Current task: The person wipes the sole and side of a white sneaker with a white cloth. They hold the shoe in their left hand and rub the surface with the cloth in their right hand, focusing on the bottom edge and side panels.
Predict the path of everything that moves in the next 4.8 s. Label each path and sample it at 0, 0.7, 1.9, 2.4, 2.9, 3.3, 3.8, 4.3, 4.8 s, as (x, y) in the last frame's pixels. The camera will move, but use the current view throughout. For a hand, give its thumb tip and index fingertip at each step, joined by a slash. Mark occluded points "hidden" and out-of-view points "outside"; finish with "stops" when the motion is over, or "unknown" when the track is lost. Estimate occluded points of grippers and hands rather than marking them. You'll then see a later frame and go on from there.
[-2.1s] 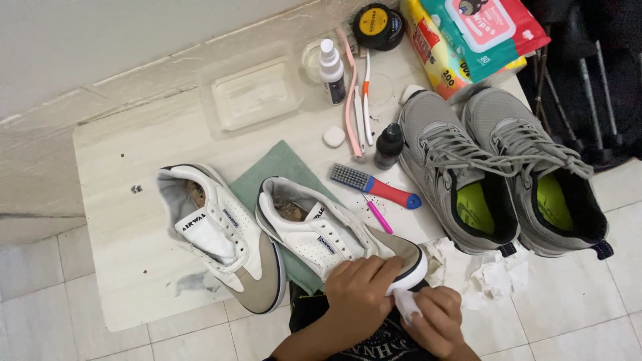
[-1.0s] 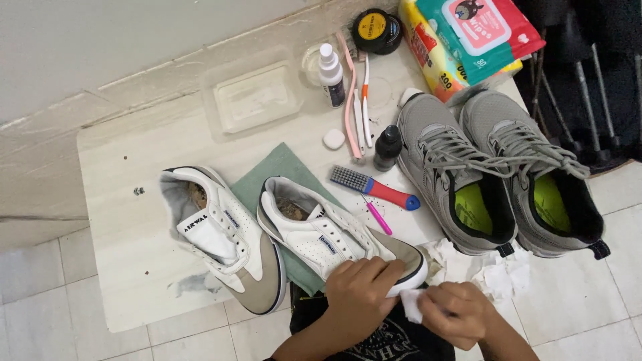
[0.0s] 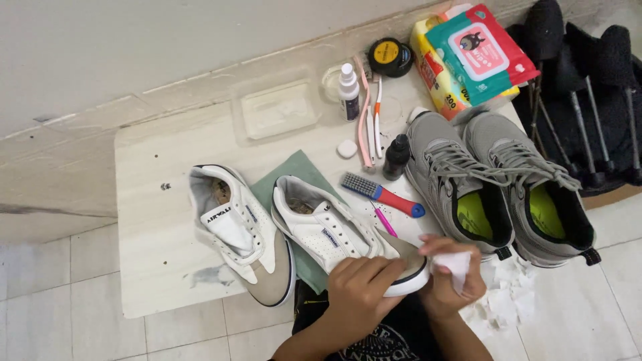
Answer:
white sneaker with beige toe: (346, 237) (368, 271) (334, 298) stops
white cloth wipe: (453, 268) (544, 274) (389, 270) (384, 279) (387, 277) (387, 273) (390, 278) (386, 293) (395, 289)
left hand: (415, 278)/(404, 264) (386, 285)/(401, 266) (359, 311)/(349, 258) (354, 316)/(354, 264) (357, 317)/(355, 263) (358, 318)/(357, 264) (360, 317)/(357, 262) (353, 308)/(358, 264) (352, 297)/(359, 264)
right hand: (440, 263)/(440, 255) (577, 283)/(514, 264) (381, 270)/(385, 261) (390, 293)/(392, 279) (387, 282)/(394, 275) (391, 282)/(394, 271) (393, 289)/(400, 280) (382, 296)/(395, 296) (401, 301)/(401, 290)

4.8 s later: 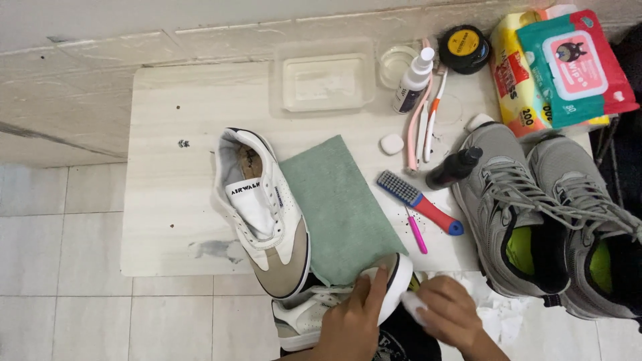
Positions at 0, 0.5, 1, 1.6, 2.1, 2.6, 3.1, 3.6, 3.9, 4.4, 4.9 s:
white sneaker with beige toe: (347, 303) (348, 303) (347, 303) (347, 303) (347, 302) (346, 303) (346, 303) (360, 293) (364, 302) (369, 296) (382, 292)
white cloth wipe: (414, 306) (418, 300) (419, 293) (416, 295) (419, 279) (422, 285) (424, 288) (437, 278) (422, 283) (414, 262) (415, 252)
left hand: (366, 304)/(382, 273) (368, 305)/(385, 270) (368, 304)/(385, 272) (370, 304)/(385, 273) (366, 303)/(386, 273) (367, 303)/(386, 272) (365, 306)/(384, 273) (373, 309)/(363, 264) (374, 324)/(354, 269) (391, 326)/(359, 265) (402, 319)/(386, 250)
right hand: (418, 320)/(420, 308) (415, 306)/(421, 298) (418, 297)/(423, 291) (406, 295)/(410, 293) (417, 280)/(421, 274) (420, 286)/(420, 280) (424, 284)/(423, 277) (430, 278)/(420, 274) (424, 283)/(414, 291) (412, 257)/(399, 256) (414, 243)/(402, 236)

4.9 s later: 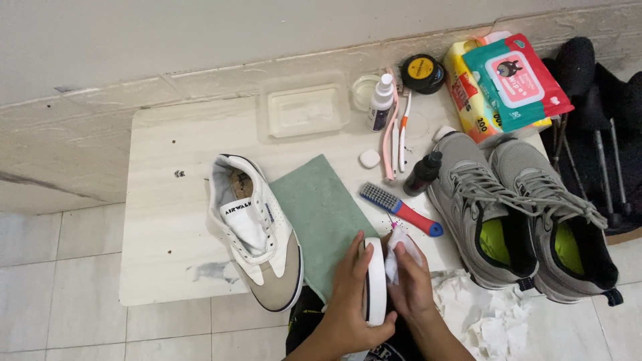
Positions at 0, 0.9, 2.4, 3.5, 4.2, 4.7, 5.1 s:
white sneaker with beige toe: (371, 289) (350, 291) outside outside stops
white cloth wipe: (400, 253) (397, 253) outside outside outside outside outside
left hand: (392, 314)/(370, 247) (367, 316)/(350, 254) outside outside outside stops
right hand: (398, 244)/(387, 239) (396, 248)/(391, 230) outside outside outside outside outside

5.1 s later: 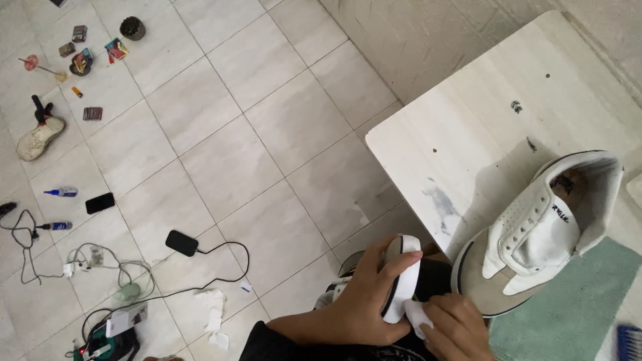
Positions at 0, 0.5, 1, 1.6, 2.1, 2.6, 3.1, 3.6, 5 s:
white sneaker with beige toe: (393, 283) (392, 282) (393, 283) (421, 303) outside outside outside outside outside
white cloth wipe: (417, 317) (417, 316) (418, 321) (430, 344) outside outside outside outside outside
left hand: (410, 316)/(418, 255) (408, 313)/(416, 253) (411, 315)/(419, 254) (439, 337)/(455, 281) outside outside outside outside outside
right hand: (423, 342)/(425, 324) (424, 339)/(426, 320) (422, 343)/(426, 326) (440, 348)/(435, 329) outside outside outside outside outside

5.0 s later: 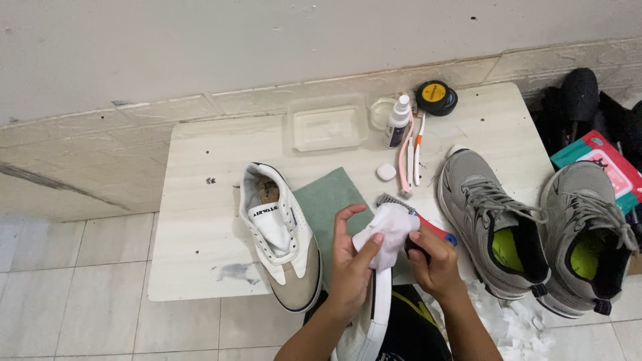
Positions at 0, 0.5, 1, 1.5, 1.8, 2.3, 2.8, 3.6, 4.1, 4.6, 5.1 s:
white sneaker with beige toe: (371, 316) (373, 316) (374, 312) (373, 313) (373, 318) (371, 321) (365, 327) (366, 299) (375, 305) stops
white cloth wipe: (387, 233) (386, 234) (377, 230) (375, 237) (376, 244) (369, 251) (389, 272) (413, 321) (409, 323) (413, 323) (417, 317)
small black bottle: (418, 248) (418, 249) (457, 196) (437, 189) stops
left hand: (382, 235)/(364, 210) (381, 235)/(363, 210) (372, 235)/(352, 210) (368, 242)/(349, 218) (371, 254)/(349, 229) (362, 258)/(335, 237) (393, 272)/(395, 264) (391, 352)/(354, 279) (393, 340)/(375, 286) (400, 333)/(380, 287) (398, 336)/(382, 288)
right hand: (413, 252)/(413, 236) (413, 254)/(412, 238) (450, 195)/(475, 186) (443, 213)/(463, 198) (389, 255)/(396, 237) (388, 261)/(386, 256) (402, 273)/(401, 272) (410, 316)/(410, 309) (418, 338)/(411, 321) (412, 325)/(411, 323) (423, 323)/(417, 319)

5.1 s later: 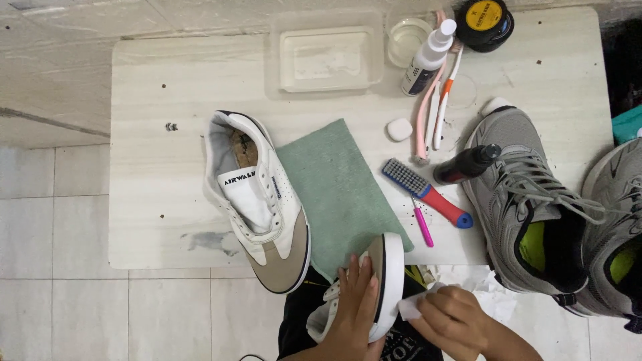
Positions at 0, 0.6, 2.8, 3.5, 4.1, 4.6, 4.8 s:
white cloth wipe: (411, 307) (408, 299) (404, 315) (396, 321) (405, 275) (405, 252) (403, 260)
right hand: (417, 312)/(411, 310) (410, 304)/(407, 301) (404, 287)/(408, 277) (407, 326)/(409, 320) (415, 292)/(406, 280) (419, 249)/(402, 249) (426, 252)/(402, 257)

